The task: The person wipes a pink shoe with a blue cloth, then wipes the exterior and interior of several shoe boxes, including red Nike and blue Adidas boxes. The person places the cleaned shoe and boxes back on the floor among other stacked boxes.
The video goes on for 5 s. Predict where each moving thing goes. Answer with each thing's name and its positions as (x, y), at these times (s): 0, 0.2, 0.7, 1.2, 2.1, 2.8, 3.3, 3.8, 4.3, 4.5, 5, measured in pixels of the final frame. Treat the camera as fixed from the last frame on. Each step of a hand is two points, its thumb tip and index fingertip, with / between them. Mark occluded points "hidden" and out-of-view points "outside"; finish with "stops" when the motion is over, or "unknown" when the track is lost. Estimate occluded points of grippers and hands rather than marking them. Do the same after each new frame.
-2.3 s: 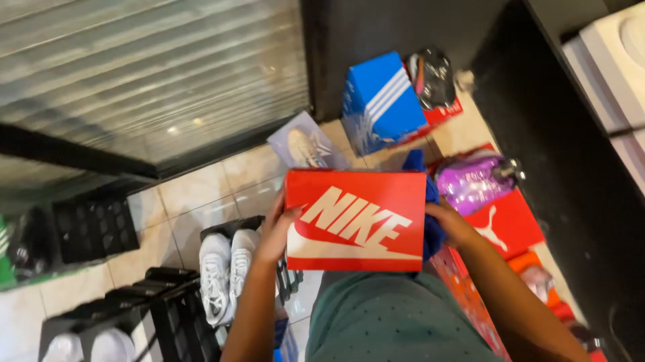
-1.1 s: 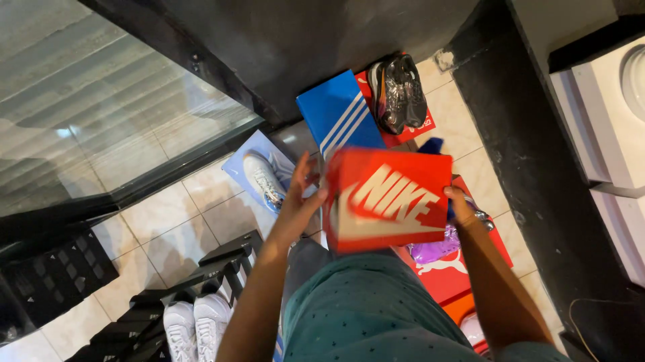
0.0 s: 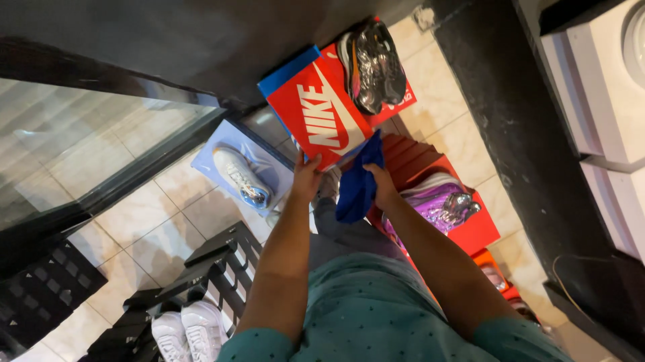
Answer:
red Nike shoe box: (319, 113) (316, 114) (315, 116) (349, 103) stops
blue cloth: (359, 183) (361, 179) (355, 175) (342, 185) outside outside outside outside outside outside outside
left hand: (320, 153)/(303, 142) (318, 154)/(300, 141) (313, 155)/(295, 144) (289, 205)/(282, 191) outside outside outside outside outside outside outside
right hand: (361, 163)/(369, 161) (361, 164)/(375, 158) (357, 158)/(366, 152) (346, 173)/(348, 166) outside outside outside outside outside outside outside

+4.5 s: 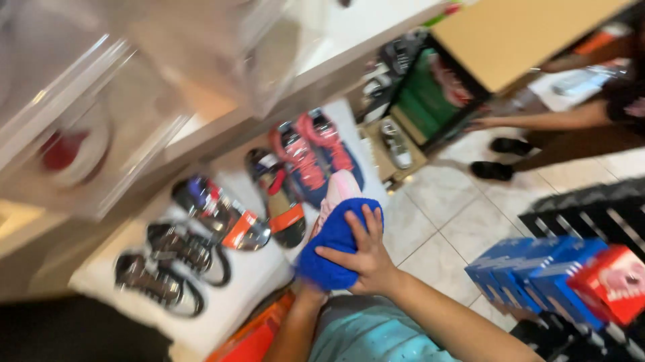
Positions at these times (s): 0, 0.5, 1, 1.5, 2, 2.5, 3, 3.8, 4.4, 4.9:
blue cloth: (339, 244) (596, 342) outside outside outside outside outside outside outside outside
pink and white sneaker with dark swoosh: (338, 199) (614, 298) outside outside outside outside outside outside outside outside
left hand: (331, 252)/(318, 223) (561, 320)/(569, 288) outside outside outside outside outside outside outside outside
right hand: (331, 279)/(318, 250) (572, 356)/(629, 339) outside outside outside outside outside outside outside outside

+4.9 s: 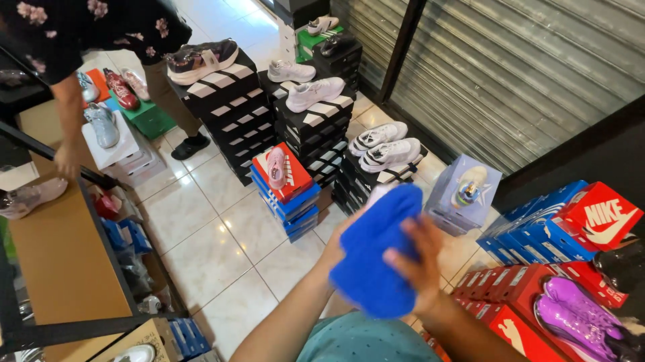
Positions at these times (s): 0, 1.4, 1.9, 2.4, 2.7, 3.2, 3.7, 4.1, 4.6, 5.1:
blue cloth: (377, 251) (347, 221) (322, 240) (353, 234) (339, 246) (338, 242) (391, 190) (401, 190) (391, 186) (389, 198)
pink and white sneaker with dark swoosh: (380, 195) (321, 222) (291, 185) (296, 204) (275, 204) (344, 185) (349, 259) (344, 228) (346, 261) (339, 265)
left hand: (371, 240)/(373, 206) (327, 233)/(329, 213) (270, 224)/(269, 178) (303, 234)/(281, 189) (273, 214)/(244, 190) (297, 229)/(274, 196) (334, 242)/(330, 225) (360, 262)/(334, 210) (332, 269)/(332, 225) (333, 261)/(335, 223)
right hand: (367, 275)/(382, 254) (348, 271)/(357, 232) (317, 295)/(333, 248) (323, 280)/(334, 239) (310, 290)/(318, 252) (321, 295)/(316, 265) (393, 213)/(382, 217) (390, 216)/(392, 197) (403, 210)/(399, 193) (387, 215)/(391, 199)

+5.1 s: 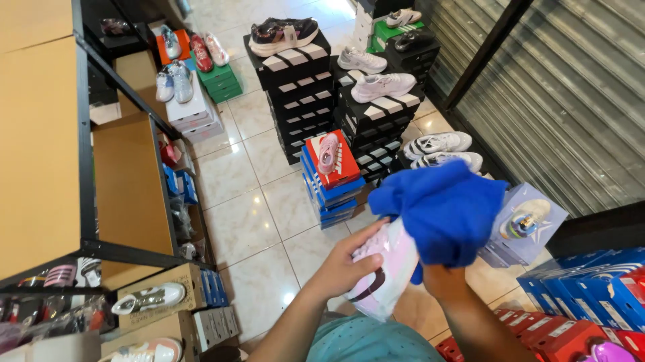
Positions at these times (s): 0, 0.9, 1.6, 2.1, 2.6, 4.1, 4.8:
blue cloth: (443, 211) (422, 209) (442, 240) (440, 233) (424, 251) (456, 242) outside
pink and white sneaker with dark swoosh: (384, 267) (399, 259) (397, 222) (387, 226) (343, 189) (401, 285) (575, 305)
left hand: (380, 262)/(386, 226) (388, 261)/(389, 224) (384, 244)/(377, 201) (371, 231)/(381, 212) (326, 200)/(328, 181) (407, 283)/(417, 238) (551, 324)/(544, 265)
right hand: (439, 228)/(445, 212) (455, 224)/(434, 204) (424, 255)/(429, 230) (422, 268)/(415, 242) (458, 266)/(406, 249) (424, 277)/(425, 253) (559, 350)/(597, 351)

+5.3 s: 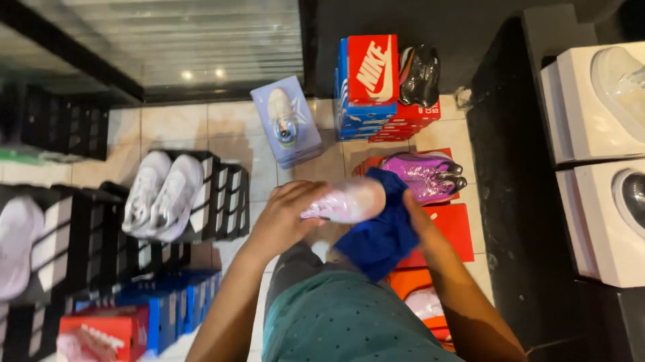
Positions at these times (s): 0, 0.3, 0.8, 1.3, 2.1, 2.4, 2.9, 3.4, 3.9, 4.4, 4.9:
blue cloth: (379, 231) (369, 201) (368, 136) (384, 130) (338, 97) (237, 160) (165, 308) (138, 289) (119, 281) (53, 295) (13, 303)
pink and white sneaker with dark swoosh: (343, 201) (338, 150) (380, 79) (382, 68) (372, 65) (372, 65) hidden hidden hidden hidden hidden
small pink child's shoe: (86, 348) (86, 348) (86, 348) (86, 348) (86, 348) (86, 348) (86, 348) (86, 348) (92, 315) (26, 331) outside
left hand: (322, 225)/(330, 187) (321, 149)/(342, 135) (368, 98)/(354, 92) (380, 90)/(368, 87) (339, 70)/(331, 90) (222, 160)/(224, 163) (143, 335)/(144, 332) (99, 339)/(96, 348) (107, 308)/(103, 326) (48, 338)/(28, 342) outside
right hand: (402, 182)/(380, 183) (362, 179)/(360, 163) (389, 110)/(390, 115) (385, 111)/(395, 129) (338, 83)/(339, 85) (236, 153)/(234, 150) (165, 307)/(160, 295) (124, 294)/(126, 284) (109, 291)/(116, 284) (46, 303)/(52, 302) (47, 329)/(31, 315)

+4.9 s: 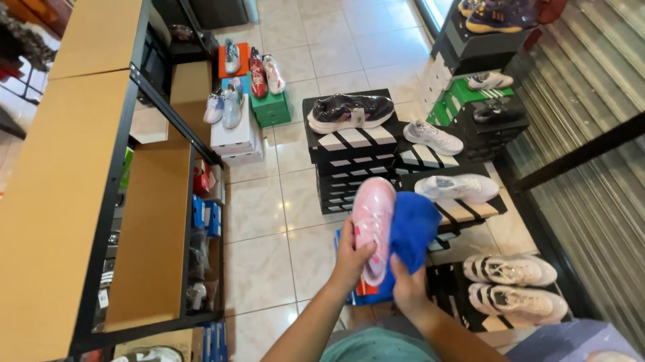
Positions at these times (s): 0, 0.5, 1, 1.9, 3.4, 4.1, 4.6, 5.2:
blue cloth: (411, 233) (374, 275) (404, 267) (352, 266) (437, 270) (403, 280) (376, 252) (408, 301)
small pink child's shoe: (373, 227) (368, 224) (373, 255) (365, 200) (392, 261) (373, 260) (344, 297) (385, 268)
left hand: (374, 247)/(364, 215) (346, 233)/(364, 229) (357, 248)/(370, 246) (342, 229)/(361, 226) (376, 272)/(367, 231) (371, 274)/(373, 240) (351, 252)/(369, 264) (387, 276)/(379, 249)
right hand: (394, 266)/(398, 244) (361, 323)/(359, 298) (370, 295)/(390, 271) (327, 333)/(333, 298) (403, 278)/(431, 258) (373, 306)/(374, 282) (353, 304)/(385, 246) (389, 298)/(400, 278)

